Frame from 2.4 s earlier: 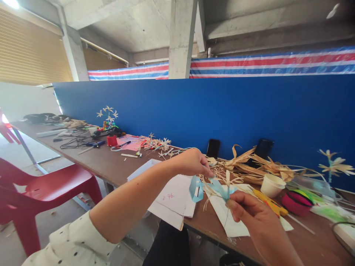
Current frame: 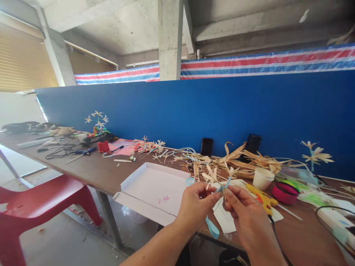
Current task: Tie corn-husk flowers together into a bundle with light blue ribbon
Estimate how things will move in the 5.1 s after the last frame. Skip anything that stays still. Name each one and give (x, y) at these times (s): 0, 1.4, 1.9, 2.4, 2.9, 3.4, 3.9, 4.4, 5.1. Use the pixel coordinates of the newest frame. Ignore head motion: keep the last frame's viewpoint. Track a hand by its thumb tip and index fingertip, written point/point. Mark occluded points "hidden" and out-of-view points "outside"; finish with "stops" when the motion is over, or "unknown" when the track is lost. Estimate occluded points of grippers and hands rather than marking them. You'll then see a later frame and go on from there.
corn-husk flower bunch: (219, 183) (216, 182) (213, 182) (208, 181) (211, 182) (216, 183) (213, 184) (208, 171) (214, 151)
light blue ribbon: (212, 227) (191, 181) (206, 220) (205, 218) (206, 217) (199, 185) (197, 185) (211, 179) (212, 180)
left hand: (223, 193)/(218, 194) (212, 194)/(218, 196) (208, 192)/(211, 194) (206, 193)/(209, 194) (206, 195)/(210, 199) (209, 202)/(212, 206) (205, 202)/(214, 201) (206, 185)/(209, 189) (209, 158)/(212, 160)
right hand: (224, 190)/(223, 189) (218, 193)/(221, 191) (215, 196)/(216, 193) (213, 198)/(212, 194) (211, 198)/(212, 197) (214, 196)/(215, 197) (212, 198)/(212, 197) (209, 180)/(208, 179) (212, 155)/(211, 156)

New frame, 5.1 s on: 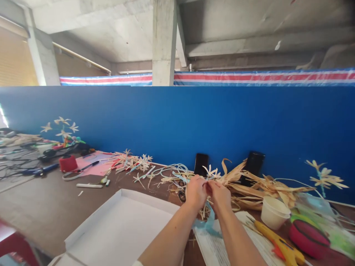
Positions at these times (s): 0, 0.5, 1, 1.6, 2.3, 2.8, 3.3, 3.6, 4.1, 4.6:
corn-husk flower bunch: (211, 175) (207, 184) (206, 181) (207, 183) (210, 181) (218, 181) (212, 180) (236, 177) (266, 185) (226, 171)
light blue ribbon: (211, 219) (209, 224) (209, 220) (210, 224) (210, 225) (212, 196) (206, 224) (214, 195) (214, 191) (215, 210)
left hand: (205, 185)/(209, 188) (205, 192)/(208, 193) (204, 191)/(207, 193) (205, 194)/(207, 196) (207, 195)/(208, 195) (213, 203)/(211, 204) (203, 190)/(202, 185) (212, 197)/(212, 191) (181, 186)/(183, 186) (197, 180)/(200, 175)

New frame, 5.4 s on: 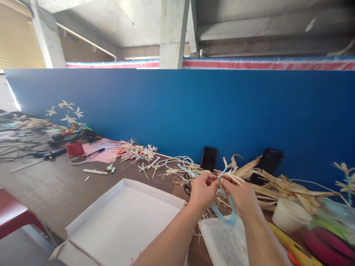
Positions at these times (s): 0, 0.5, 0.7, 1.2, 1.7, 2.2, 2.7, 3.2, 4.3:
corn-husk flower bunch: (227, 171) (220, 167) (219, 167) (210, 171) (208, 170) (207, 169) stops
light blue ribbon: (226, 217) (225, 218) (226, 218) (222, 216) (221, 216) (220, 215) (218, 213) (219, 214) (215, 210)
left hand: (219, 180)/(218, 180) (218, 179)/(218, 183) (220, 179)/(218, 182) (214, 174)/(212, 179) (212, 173)/(209, 179) (210, 172)/(207, 180) (209, 171)/(207, 177) (208, 173)/(205, 180) (207, 173)/(204, 179)
right hand: (221, 179)/(218, 177) (218, 176)/(219, 177) (218, 177)/(220, 178) (212, 181)/(210, 180) (210, 183)/(210, 182) (208, 181)/(212, 184) (207, 180)/(210, 179) (206, 181)/(206, 181) (205, 181)/(205, 185)

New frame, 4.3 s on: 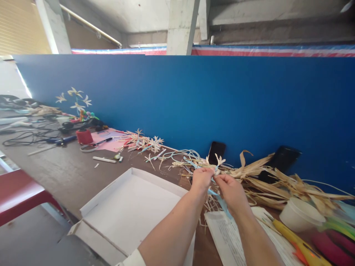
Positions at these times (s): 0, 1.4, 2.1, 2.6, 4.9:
corn-husk flower bunch: (215, 163) (223, 164) (222, 163) (223, 162) (227, 161)
light blue ribbon: (223, 204) (229, 207) (227, 206) (229, 207) (229, 208)
left hand: (217, 167)/(213, 174) (227, 174)/(220, 175) (223, 171)/(218, 176) (223, 172)/(221, 175) (223, 172)/(223, 177)
right hand: (214, 176)/(214, 180) (223, 173)/(221, 173) (220, 174)/(221, 170) (222, 173)/(222, 171) (225, 173)/(223, 168)

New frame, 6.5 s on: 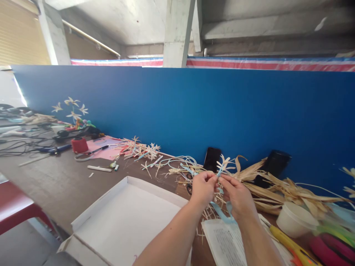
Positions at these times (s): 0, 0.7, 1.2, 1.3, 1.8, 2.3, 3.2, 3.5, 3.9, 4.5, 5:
corn-husk flower bunch: (223, 166) (229, 163) (222, 167) (221, 168) (220, 168) (212, 174) (210, 176) (210, 176) (211, 176) (209, 175) (206, 172)
light blue ribbon: (224, 214) (229, 218) (227, 219) (228, 219) (225, 218) (225, 219) (229, 222) (229, 222) (228, 222) (224, 223) (224, 221)
left hand: (220, 175)/(218, 179) (224, 173)/(223, 178) (218, 178)/(218, 181) (217, 178)/(217, 182) (215, 180)/(215, 182) (214, 180)/(210, 183) (212, 180)/(208, 184) (211, 180)/(208, 185) (212, 179)/(208, 185) (209, 179)/(205, 183) (206, 177)/(202, 182)
right hand: (219, 178)/(219, 174) (226, 175)/(223, 173) (218, 177)/(218, 176) (218, 178)/(217, 176) (217, 179)/(217, 178) (212, 185)/(211, 186) (211, 189)/(209, 186) (212, 191)/(212, 189) (215, 186)/(212, 187) (207, 199)/(211, 201) (215, 188)/(211, 179)

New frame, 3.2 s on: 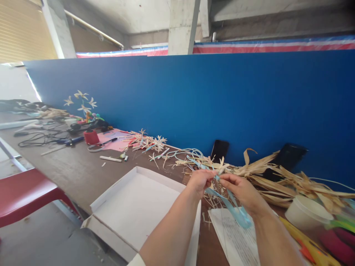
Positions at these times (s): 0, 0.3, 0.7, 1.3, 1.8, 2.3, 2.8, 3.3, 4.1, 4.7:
light blue ribbon: (237, 211) (237, 211) (236, 211) (232, 212) (232, 211) (230, 212) (227, 208) (227, 208) (228, 210) (226, 208)
right hand: (219, 180)/(217, 177) (220, 181)/(220, 180) (223, 177)/(219, 179) (215, 189)/(218, 192) (223, 179)/(219, 171) (219, 180)/(215, 173) (216, 179)/(212, 174) (218, 175)/(216, 177) (215, 181)/(215, 176) (215, 177)/(213, 178)

